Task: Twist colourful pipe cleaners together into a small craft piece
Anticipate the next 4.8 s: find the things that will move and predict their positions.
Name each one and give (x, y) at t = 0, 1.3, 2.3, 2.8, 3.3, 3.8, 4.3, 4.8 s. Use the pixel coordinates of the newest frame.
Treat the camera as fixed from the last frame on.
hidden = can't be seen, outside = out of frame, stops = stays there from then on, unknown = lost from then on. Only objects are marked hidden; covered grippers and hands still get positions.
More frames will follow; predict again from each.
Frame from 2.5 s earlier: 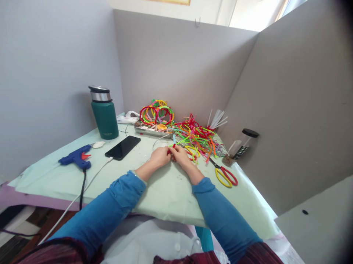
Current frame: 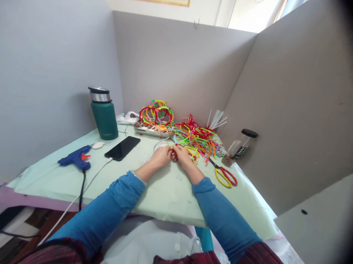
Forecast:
thin white wire hoop: (159, 142) (158, 140) (158, 141) (158, 140) (157, 139) (158, 139) (158, 139) (156, 136)

